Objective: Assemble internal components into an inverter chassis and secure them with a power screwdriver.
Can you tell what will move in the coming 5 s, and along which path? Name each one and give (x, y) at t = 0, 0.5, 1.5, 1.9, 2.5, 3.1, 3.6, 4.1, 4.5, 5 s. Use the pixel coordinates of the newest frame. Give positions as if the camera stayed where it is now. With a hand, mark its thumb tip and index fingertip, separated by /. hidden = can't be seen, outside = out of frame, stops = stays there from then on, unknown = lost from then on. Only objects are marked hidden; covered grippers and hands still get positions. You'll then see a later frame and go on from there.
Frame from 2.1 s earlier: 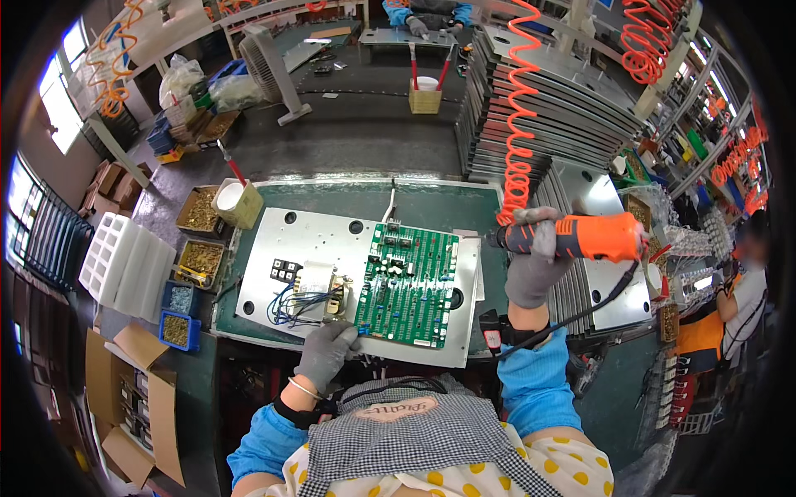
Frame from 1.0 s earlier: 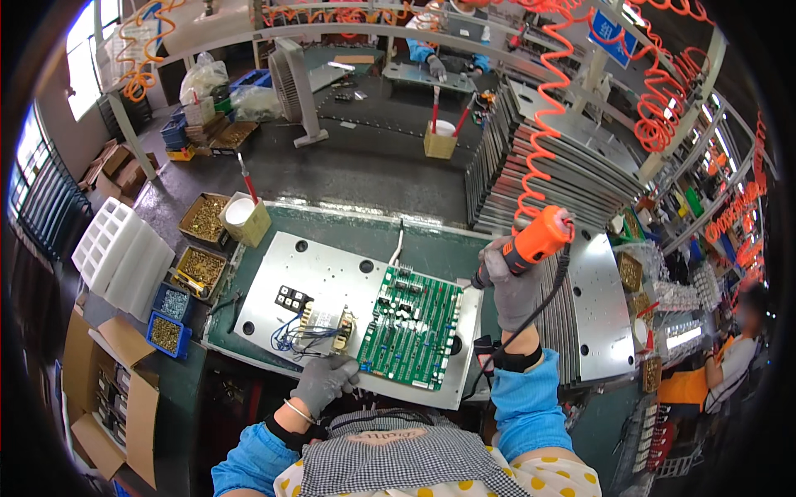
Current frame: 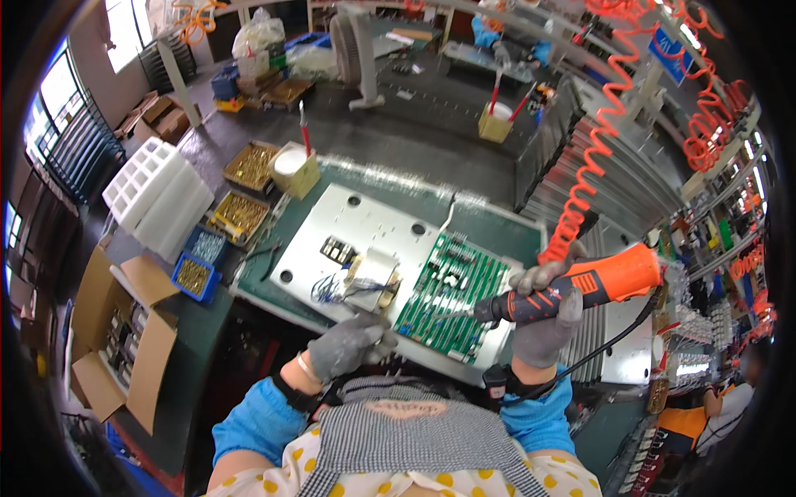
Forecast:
orange power screwdriver: (578, 287) (522, 296) (519, 286) (503, 301) (451, 290) (502, 303) (513, 306) (515, 299) (518, 292) (549, 223)
left hand: (380, 329)/(391, 331) (371, 311)/(386, 327) (385, 333)/(386, 326) (393, 340)/(398, 327) (374, 350)/(386, 326) (390, 350)/(402, 340) (395, 357)/(395, 349) (395, 355)/(395, 348) (395, 347)/(393, 338) (378, 348)/(392, 333)
right hand: (575, 293)/(573, 242) (516, 303)/(524, 245) (520, 278)/(523, 245) (463, 308)/(493, 256) (395, 324)/(410, 251) (480, 321)/(493, 246) (502, 320)/(511, 255) (502, 307)/(511, 255) (511, 288)/(520, 251) (525, 208)/(554, 187)

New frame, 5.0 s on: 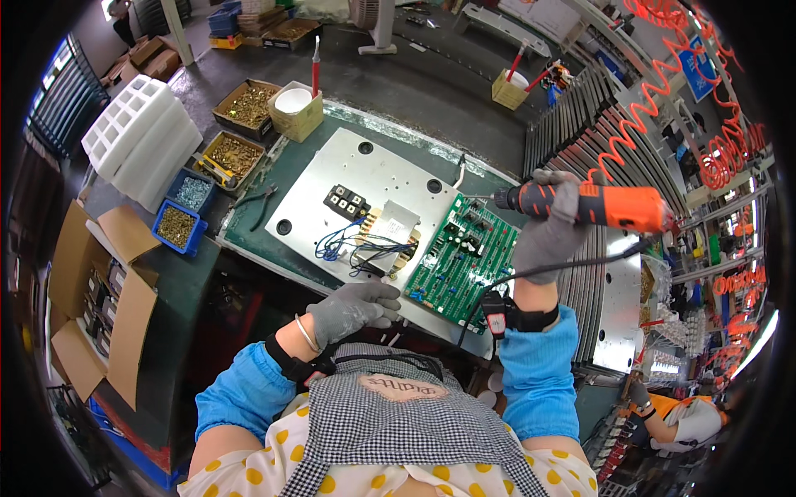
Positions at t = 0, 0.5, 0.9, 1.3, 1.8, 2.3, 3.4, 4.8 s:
orange power screwdriver: (585, 204) (556, 165) (533, 134) (581, 173) (563, 168) (521, 131) (424, 169) (519, 147)
right hand: (566, 185)/(591, 169) (517, 155)/(545, 141) (501, 132)/(519, 130) (562, 158)/(585, 141) (540, 156)/(565, 142) (476, 148)/(492, 131) (419, 215)/(413, 141) (475, 167)/(496, 117)

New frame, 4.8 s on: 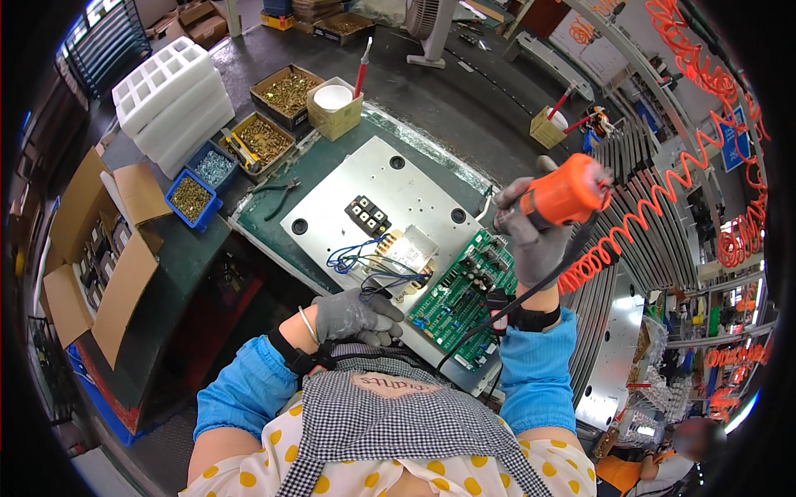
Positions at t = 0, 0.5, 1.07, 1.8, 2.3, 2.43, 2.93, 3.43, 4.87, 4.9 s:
orange power screwdriver: (553, 199) (571, 178) (631, 272) (565, 346) (563, 346) (567, 349) (615, 426) (607, 441) (499, 415) (498, 413)
left hand: (389, 324)/(397, 317) (387, 324)/(398, 315) (395, 313)/(393, 322) (387, 314)/(400, 314) (391, 328)/(397, 318) (396, 335)/(400, 318) (407, 335)/(408, 302) (408, 325)/(409, 301) (189, 176)/(196, 177) (196, 176)/(199, 174)
right hand: (506, 211)/(537, 162) (544, 172)/(556, 166) (627, 285)/(622, 220) (557, 362)/(583, 286) (566, 344)/(581, 295) (573, 343)/(584, 299) (567, 422)/(613, 384) (504, 432)/(568, 392) (501, 403)/(499, 392) (500, 401)/(498, 389)

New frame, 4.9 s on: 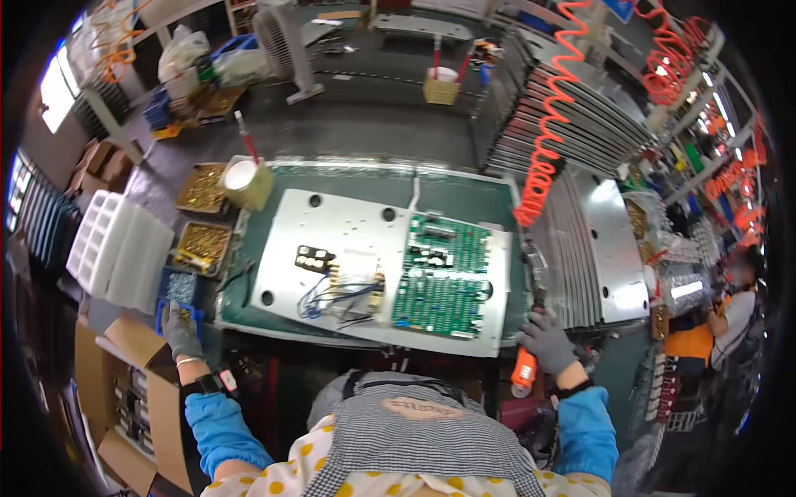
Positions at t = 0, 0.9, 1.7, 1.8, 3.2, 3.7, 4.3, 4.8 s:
orange power screwdriver: (526, 360) (507, 306) stops
metal chassis plate with circuit board: (379, 271) (377, 274) (362, 325) (354, 333) outside outside outside outside
left hand: (170, 302)/(172, 299) (286, 310)/(316, 303) (308, 305)/(336, 311) (323, 302)/(351, 314) outside outside outside outside
right hand: (529, 346)/(522, 337) (449, 212)/(446, 224) (441, 350)/(463, 322) (432, 374)/(458, 344) outside outside outside outside

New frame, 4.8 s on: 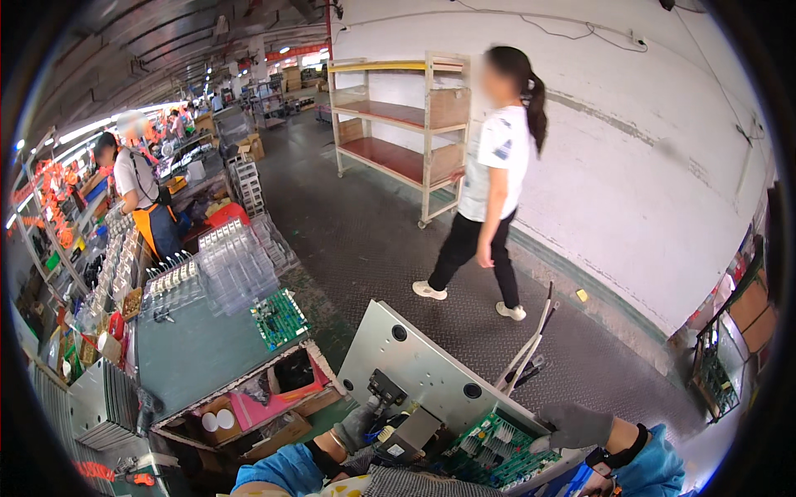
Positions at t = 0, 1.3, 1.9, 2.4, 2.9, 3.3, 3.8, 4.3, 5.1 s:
metal chassis plate with circuit board: (442, 404) (432, 205) (391, 176) (389, 169) (385, 153) (368, 141) (350, 134) (353, 142) (352, 143)
left hand: (376, 396)/(396, 400) (410, 232)/(418, 234) (388, 205)/(396, 208) (330, 229)/(337, 231) (310, 201)/(312, 201) (301, 194)/(304, 195) (339, 155)/(340, 157) (353, 153)/(352, 158) (322, 174)/(323, 176)
right hand: (531, 450)/(543, 430) (475, 214)/(482, 213) (414, 169)/(418, 175) (401, 174)/(404, 176) (388, 162)/(388, 162) (373, 146)/(372, 147) (361, 134)/(362, 134) (364, 139)/(365, 139) (357, 167)/(360, 169)

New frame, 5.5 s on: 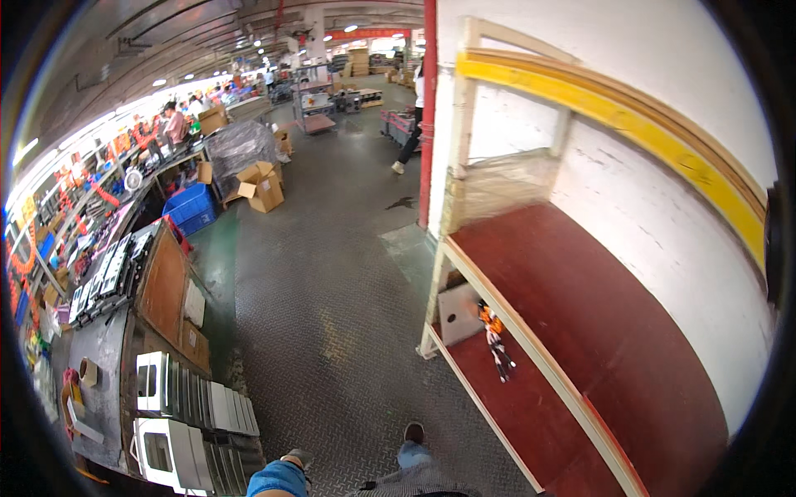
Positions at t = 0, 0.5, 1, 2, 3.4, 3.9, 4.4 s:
left hand: (314, 461)/(308, 460) (435, 475)/(437, 462) unknown
right hand: (517, 482)/(522, 484) outside unknown

